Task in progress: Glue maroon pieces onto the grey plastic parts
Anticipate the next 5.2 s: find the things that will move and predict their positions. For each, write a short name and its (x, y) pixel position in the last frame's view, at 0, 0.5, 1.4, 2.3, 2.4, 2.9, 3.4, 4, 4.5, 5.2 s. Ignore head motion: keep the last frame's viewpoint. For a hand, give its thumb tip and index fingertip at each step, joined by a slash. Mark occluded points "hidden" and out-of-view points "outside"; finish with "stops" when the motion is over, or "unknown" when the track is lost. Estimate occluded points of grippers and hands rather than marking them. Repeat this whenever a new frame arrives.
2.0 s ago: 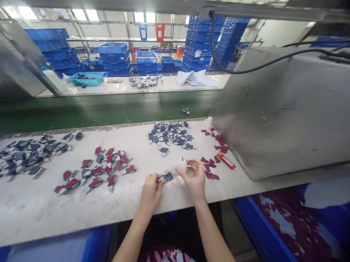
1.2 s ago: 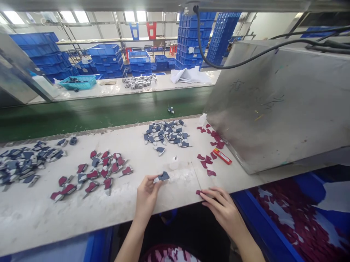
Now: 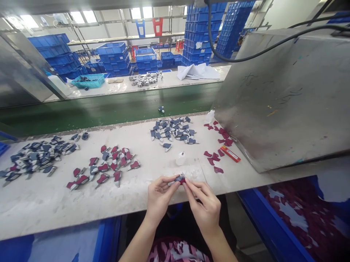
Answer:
grey and white plastic part: (179, 178) (180, 183) (180, 180) (168, 180) (165, 177) (162, 184) (165, 179) (168, 181) (174, 181) (176, 181)
maroon piece: (183, 180) (181, 188) (178, 184) (169, 177) (165, 175) (162, 185) (166, 185) (170, 184) (177, 183) (176, 183)
grey and white plastic part: (161, 110) (161, 110) (161, 110) (161, 110) (161, 110) (161, 110) (115, 114) (162, 146) stops
left hand: (180, 182)/(177, 179) (181, 188)/(177, 176) (177, 188)/(178, 179) (169, 182)/(169, 177) (164, 180)/(165, 172) (141, 157)/(144, 145) (124, 118)/(121, 115) (162, 161)/(164, 156) (172, 181)/(175, 180) (172, 187)/(176, 177)
right hand: (187, 186)/(182, 181) (185, 186)/(180, 180) (182, 178)/(178, 178) (173, 183)/(166, 181) (171, 182)/(172, 164) (168, 180)/(161, 178) (169, 184)/(163, 178) (173, 182)/(170, 179) (188, 179)/(176, 171) (176, 183)/(172, 173)

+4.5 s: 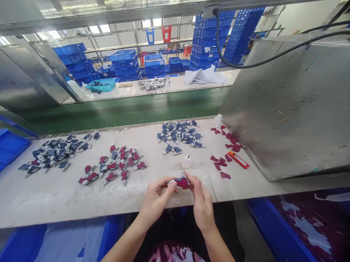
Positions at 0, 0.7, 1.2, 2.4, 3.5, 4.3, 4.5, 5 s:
translucent glue bottle: (186, 162) (186, 162) (186, 162) (186, 162) (186, 162) (193, 176) (194, 179) (200, 183)
grey and white plastic part: (180, 182) (181, 182) (181, 182) (178, 184) (133, 160) hidden hidden hidden
maroon piece: (183, 184) (183, 184) (182, 184) (178, 188) (134, 162) hidden hidden hidden
grey and white plastic part: hidden hidden (214, 110) (214, 110) (214, 110) (187, 107) (182, 110) (172, 158)
left hand: (178, 182)/(180, 181) (178, 188)/(182, 179) (175, 185)/(180, 178) (175, 184)/(180, 182) (132, 164)/(134, 159) (185, 114)/(185, 109) (181, 114)/(180, 111) (162, 155)/(163, 160)
right hand: (194, 181)/(181, 173) (182, 184)/(178, 175) (191, 182)/(179, 173) (181, 181)/(173, 185) (182, 178)/(183, 167) unknown

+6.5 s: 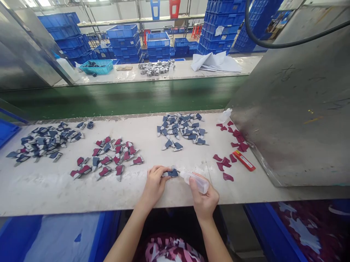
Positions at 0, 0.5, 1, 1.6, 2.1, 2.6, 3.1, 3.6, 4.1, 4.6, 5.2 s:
translucent glue bottle: (198, 182) (201, 186) (195, 184) (195, 184) (212, 181) (185, 161) stops
grey and white plastic part: (172, 173) (172, 173) (171, 174) (171, 175) (171, 175) (173, 174) (173, 175) (179, 179) (181, 182) (187, 186) (188, 191)
maroon piece: (228, 177) (228, 177) (228, 177) (228, 177) (228, 177) (228, 177) (225, 176) (185, 180) (183, 181) (188, 188) (191, 194)
left hand: (167, 175)/(171, 171) (167, 175)/(172, 172) (168, 176)/(172, 173) (168, 176)/(172, 173) (167, 176)/(171, 173) (168, 175)/(171, 171) (171, 178)/(171, 170) (181, 184)/(178, 172) (185, 188)/(181, 175) (188, 192)/(185, 182) (193, 198)/(188, 185)
right hand: (191, 179)/(192, 176) (195, 181)/(195, 180) (187, 181)/(189, 177) (188, 180)/(188, 179) (206, 177)/(206, 177) (189, 170)/(201, 155) (218, 175)/(218, 177) (190, 182)/(189, 183) (190, 187)/(188, 186) (194, 188)/(193, 186) (195, 192)/(189, 185)

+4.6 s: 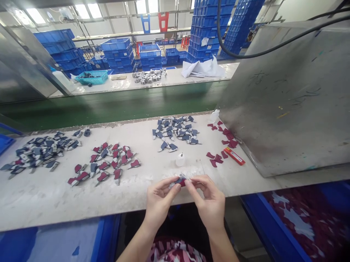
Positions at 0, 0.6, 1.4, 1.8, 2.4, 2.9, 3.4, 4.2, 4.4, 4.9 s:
translucent glue bottle: (180, 159) (180, 159) (180, 159) (180, 159) (180, 159) (180, 159) (180, 159) (193, 172) (203, 180) (197, 187)
grey and white plastic part: (164, 146) (164, 146) (164, 146) (164, 146) (164, 146) (164, 146) (164, 146) (164, 146) (166, 155) (172, 175)
grey and white plastic part: (180, 180) (181, 184) (181, 186) (182, 182) (177, 187) (176, 187) (168, 186) (123, 170) stops
maroon piece: (182, 183) (185, 188) hidden hidden (178, 185) (176, 185) (168, 184) hidden hidden hidden
left hand: (182, 185)/(179, 178) (186, 189)/(182, 179) (183, 191)/(180, 182) (180, 187)/(181, 178) (176, 188)/(176, 181) (176, 189)/(178, 184) (166, 184)/(164, 181) (163, 150)/(165, 146) (163, 156)/(166, 155) (168, 177)/(172, 173)
right hand: (187, 182)/(187, 180) (188, 185)/(182, 179) (185, 184)/(181, 180) (186, 183)/(181, 178) (181, 186)/(178, 183) (180, 185)/(179, 184) (169, 186)/(167, 191) (178, 174)/(190, 164) (191, 177)/(202, 174) (187, 182)/(191, 177)

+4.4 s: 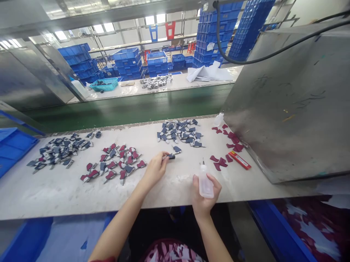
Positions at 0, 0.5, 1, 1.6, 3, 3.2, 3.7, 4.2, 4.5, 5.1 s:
translucent glue bottle: (205, 182) (199, 188) (196, 183) (198, 185) (202, 183) (203, 172) (189, 162) stops
grey and white plastic part: (170, 156) (175, 175) (174, 175) (174, 175) (173, 176) (172, 174) (159, 173) (163, 177) (169, 175) (172, 176)
maroon piece: (223, 162) (223, 162) (223, 162) (223, 162) (223, 162) (223, 162) (222, 162) (221, 162) (221, 167) (174, 178)
left hand: (167, 157)/(170, 156) (171, 178)/(175, 174) (171, 177)/(175, 174) (171, 177)/(175, 173) (171, 178)/(175, 174) (171, 176)/(173, 172) (159, 177)/(162, 180) (163, 180)/(166, 180) (171, 179)/(170, 171) (172, 184)/(171, 172)
right hand: (193, 179)/(204, 175) (189, 183)/(193, 179) (187, 179)/(189, 176) (191, 180)/(192, 178) (194, 178)/(198, 177) (198, 172)/(210, 170) (200, 165)/(212, 155) (219, 159)/(219, 161) (219, 168)/(219, 163) (178, 177)/(178, 180)

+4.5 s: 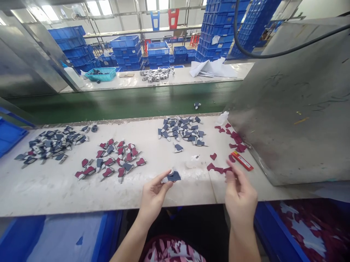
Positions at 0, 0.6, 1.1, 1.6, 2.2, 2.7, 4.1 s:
grey and white plastic part: (173, 177) (176, 177) (174, 180) (173, 185) (173, 184) (176, 181) (159, 178)
maroon piece: (227, 170) (177, 179) (177, 180) (175, 190) (176, 187) hidden (160, 181)
left hand: (174, 181)/(172, 171) (175, 186)/(174, 173) (177, 185)/(175, 176) (176, 190)/(177, 181) (175, 189)/(177, 179) (171, 187)/(176, 178) (161, 183)/(162, 174)
right hand: (226, 171)/(224, 165) (183, 179)/(181, 182) (180, 184)/(178, 185) (180, 187)/(176, 182) (178, 184)/(175, 181) (178, 182)/(175, 178) (164, 180)/(161, 174)

